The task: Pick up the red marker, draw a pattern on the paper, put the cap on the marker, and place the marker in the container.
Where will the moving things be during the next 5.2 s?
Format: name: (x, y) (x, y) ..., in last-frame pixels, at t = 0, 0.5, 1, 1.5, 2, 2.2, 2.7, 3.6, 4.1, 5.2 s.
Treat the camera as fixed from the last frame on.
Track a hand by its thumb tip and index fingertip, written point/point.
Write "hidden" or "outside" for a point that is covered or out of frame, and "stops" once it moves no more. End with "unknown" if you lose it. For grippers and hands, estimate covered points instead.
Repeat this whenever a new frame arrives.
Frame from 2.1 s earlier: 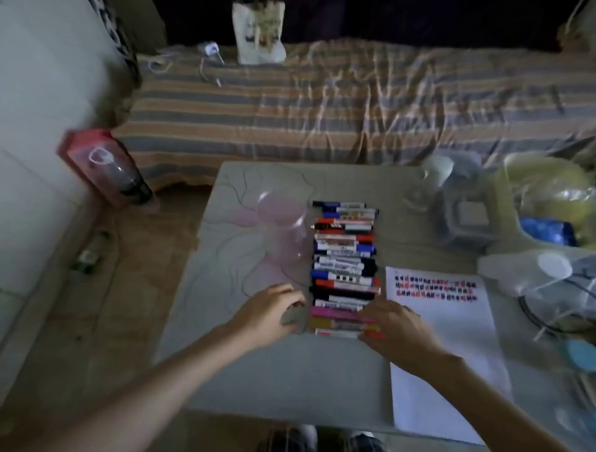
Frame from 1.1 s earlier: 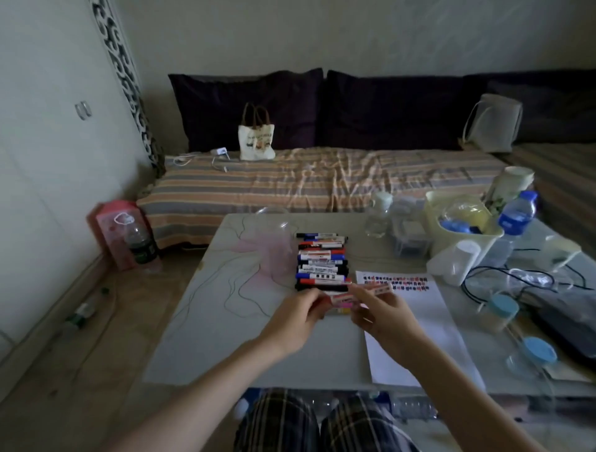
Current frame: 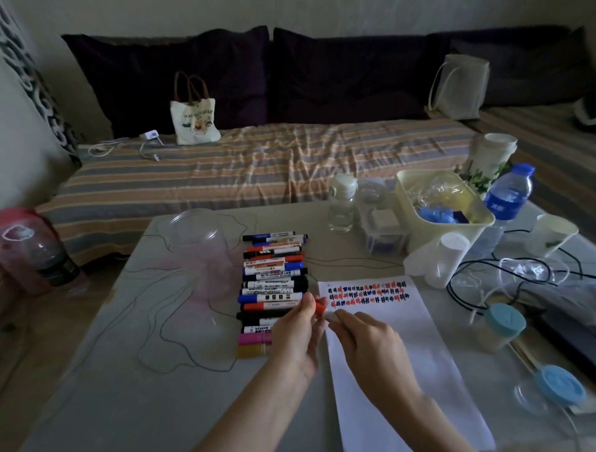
red and white marker: (335, 319) (366, 317) (371, 295) (364, 297) (361, 294) (359, 294) (358, 294) (363, 293) (383, 285) (337, 340)
red marker cap: (319, 307) (318, 318) hidden hidden hidden hidden hidden hidden (293, 301) (295, 335)
left hand: (304, 292)/(315, 296) (318, 323)/(324, 306) (324, 334)/(333, 315) (334, 342)/(329, 330) (343, 349)/(331, 329) (343, 350)/(331, 328) (343, 349)/(331, 329) (323, 333)/(329, 322) (303, 299)/(310, 285) (293, 333)/(285, 322)
right hand: (332, 322)/(328, 317) (363, 325)/(347, 317) (358, 295)/(355, 304) (341, 300)/(341, 310) (336, 306)/(341, 310) (336, 308)/(341, 311) (335, 309)/(338, 311) (340, 307)/(344, 313) (354, 283)/(353, 287) (312, 334)/(307, 349)

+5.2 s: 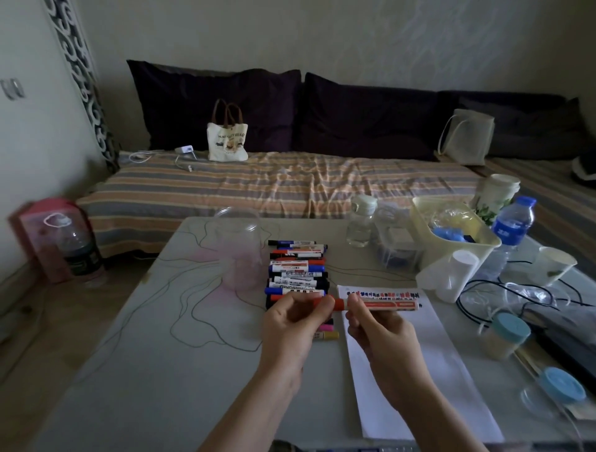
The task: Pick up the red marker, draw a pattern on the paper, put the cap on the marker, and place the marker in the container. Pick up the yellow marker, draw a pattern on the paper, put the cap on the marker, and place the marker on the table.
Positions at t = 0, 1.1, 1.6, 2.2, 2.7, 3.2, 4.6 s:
red and white marker: (372, 305) (319, 285) (304, 243) (231, 307) (244, 317) stops
clear plastic jar: (240, 247) (238, 245) (236, 277) (218, 312) (229, 296) stops
yellow marker: (321, 336) (321, 336) (321, 336) (321, 336) (300, 336) (329, 319) (414, 289)
red marker cap: (333, 304) (315, 268) (316, 217) (231, 286) (242, 302) stops
left hand: (334, 299)/(323, 294) (260, 255)/(206, 222) (260, 278)/(240, 233) (241, 320)/(206, 273) (231, 359)/(187, 323) (300, 319)/(301, 311) (355, 339)/(355, 323)
right hand: (352, 298)/(345, 314) (315, 281)/(315, 280) (303, 236)/(309, 214) (217, 271)/(231, 262) (297, 339)/(295, 319) (326, 325)/(324, 321) (382, 292)/(380, 292)

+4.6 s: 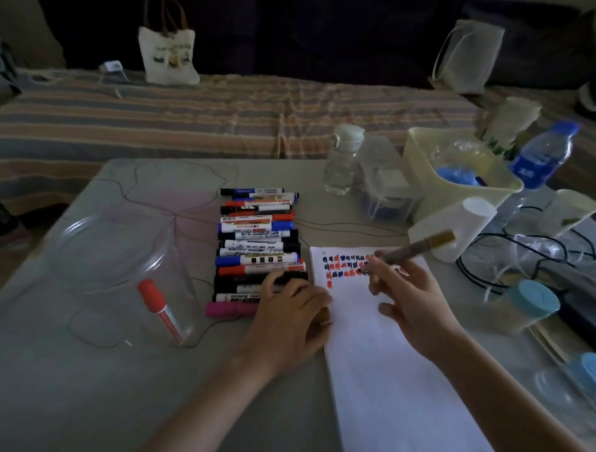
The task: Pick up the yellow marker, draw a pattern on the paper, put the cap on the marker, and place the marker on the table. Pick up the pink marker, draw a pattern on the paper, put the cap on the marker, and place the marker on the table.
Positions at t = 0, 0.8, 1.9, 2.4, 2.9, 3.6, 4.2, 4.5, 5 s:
yellow marker: (410, 251) (376, 263) (377, 264) (414, 246) (401, 344) (364, 337) (348, 282) (363, 238) (356, 225)
pink marker: (242, 308) (242, 308) (242, 308) (242, 308) (242, 308) (242, 308) (242, 308) (262, 312) (284, 310)
yellow marker cap: hidden (317, 322) (318, 321) (319, 293) (292, 326) (298, 329) (314, 278) (341, 237) (333, 222)
left hand: (332, 322)/(332, 299) (336, 323)/(329, 306) (335, 322)/(329, 306) (337, 303)/(332, 275) (279, 329)/(287, 320) (289, 339)/(295, 317) (294, 310)/(288, 289) (264, 321)/(272, 294) (271, 308)/(285, 292)
right hand: (371, 262)/(367, 259) (343, 270)/(349, 275) (345, 270)/(350, 273) (374, 242)/(369, 246) (368, 328)/(357, 340) (321, 335)/(329, 346) (347, 286)/(340, 276) (365, 235)/(362, 232) (340, 245)/(329, 236)

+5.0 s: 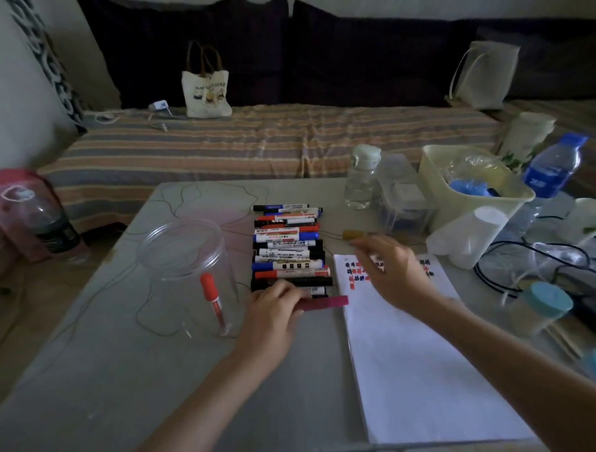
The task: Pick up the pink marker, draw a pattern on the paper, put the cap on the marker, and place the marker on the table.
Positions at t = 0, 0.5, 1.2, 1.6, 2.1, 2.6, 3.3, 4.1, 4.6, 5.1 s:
pink marker: (312, 304) (350, 314) (390, 327) (403, 289) (401, 261) (392, 264) (391, 263) (399, 262) (406, 285) (392, 302)
pink marker cap: hidden (317, 297) (310, 294) (321, 308) (334, 323) (333, 326) (333, 326) (329, 324) (331, 297) (342, 301)
left hand: (301, 304)/(312, 290) (315, 295)/(314, 283) (308, 275)/(311, 274) (340, 307)/(350, 298) (351, 323)/(349, 304) (351, 325)/(347, 303) (350, 325)/(347, 302) (346, 323)/(340, 313) (325, 292)/(319, 285) (336, 297)/(333, 292)
right hand: (359, 250)/(349, 242) (360, 313)/(353, 321) (381, 335)/(380, 323) (401, 276)/(392, 261) (365, 265)/(367, 269) (363, 272)/(367, 277) (364, 274)/(368, 277) (368, 267)/(371, 274) (380, 276)/(368, 287) (375, 295)/(368, 304)

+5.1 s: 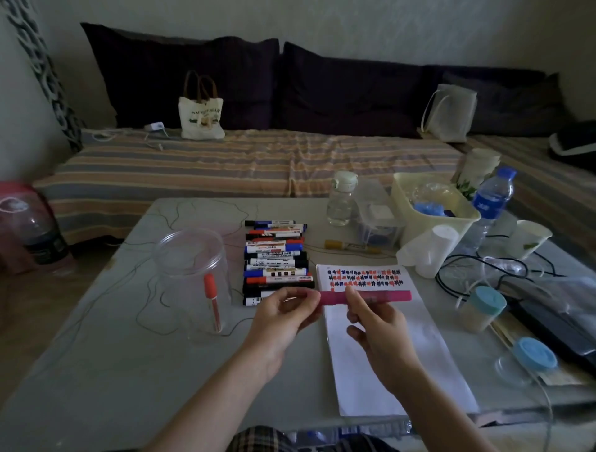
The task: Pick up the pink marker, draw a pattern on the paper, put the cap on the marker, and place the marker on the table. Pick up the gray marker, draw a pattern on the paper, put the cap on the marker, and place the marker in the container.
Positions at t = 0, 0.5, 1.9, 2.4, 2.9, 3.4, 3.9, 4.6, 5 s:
pink marker: (361, 297) (358, 287) (359, 268) (352, 254) stops
gray-white marker with black ends: (255, 301) (255, 301) (255, 301) (279, 298) (295, 293) (336, 302) (335, 305) (389, 250) (369, 271)
pink marker cap: (322, 298) (321, 298) (341, 263) (333, 249) stops
black marker cap: hidden hidden hidden hidden hidden (305, 300) (317, 294) hidden hidden
left hand: (317, 295)/(315, 291) (325, 301)/(314, 297) (307, 307)/(308, 291) (269, 314)/(277, 292) (272, 314)/(277, 300) (305, 293)/(306, 292) (313, 284)/(319, 283) (326, 303)/(331, 293) (337, 319)/(327, 299)
right hand: (348, 291)/(343, 300) (339, 287)/(335, 294) (354, 268)/(353, 263) (302, 289)/(301, 280) (304, 295)/(308, 292) (338, 299)/(332, 303) (328, 305)/(336, 326) (370, 271)/(370, 261) (345, 277)/(347, 293)

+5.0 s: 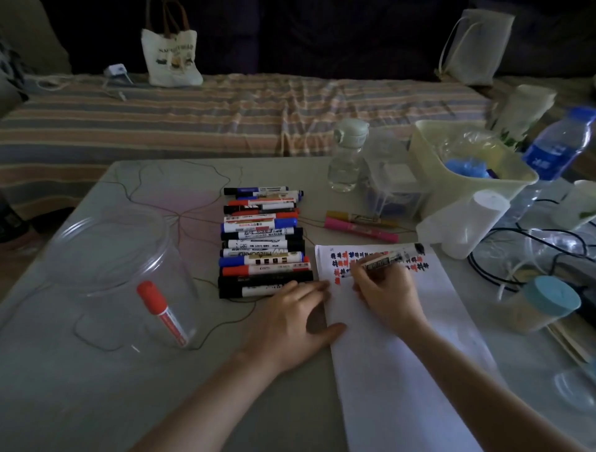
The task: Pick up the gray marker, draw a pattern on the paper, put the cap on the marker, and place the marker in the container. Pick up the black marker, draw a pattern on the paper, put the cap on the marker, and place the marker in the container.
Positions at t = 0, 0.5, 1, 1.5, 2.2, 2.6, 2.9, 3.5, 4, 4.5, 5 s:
gray-white marker with black ends: (388, 258) (386, 258) (382, 259) (379, 261) (397, 254) (392, 297) (385, 327) (376, 328) (325, 332) (75, 246) (92, 319)
black marker cap: hidden hidden hidden hidden hidden (275, 307) (284, 317) (307, 317) (272, 312) outside (98, 264)
left hand: (345, 324)/(331, 293) (345, 324)/(331, 293) (345, 324)/(330, 294) (345, 324)/(330, 294) (312, 304)/(329, 291) (290, 313)/(287, 295) (281, 315)/(277, 298) (307, 317)/(301, 301) (280, 319)/(258, 288) (26, 211)/outside (105, 239)/(91, 235)
right hand: (354, 263)/(356, 285) (352, 266)/(358, 287) (351, 269)/(359, 284) (351, 268)/(357, 283) (361, 259)/(361, 276) (346, 294)/(341, 298) (344, 304)/(331, 319) (335, 318)/(327, 321) (376, 319)/(359, 332) (189, 282)/(202, 267) (278, 304)/(272, 299)

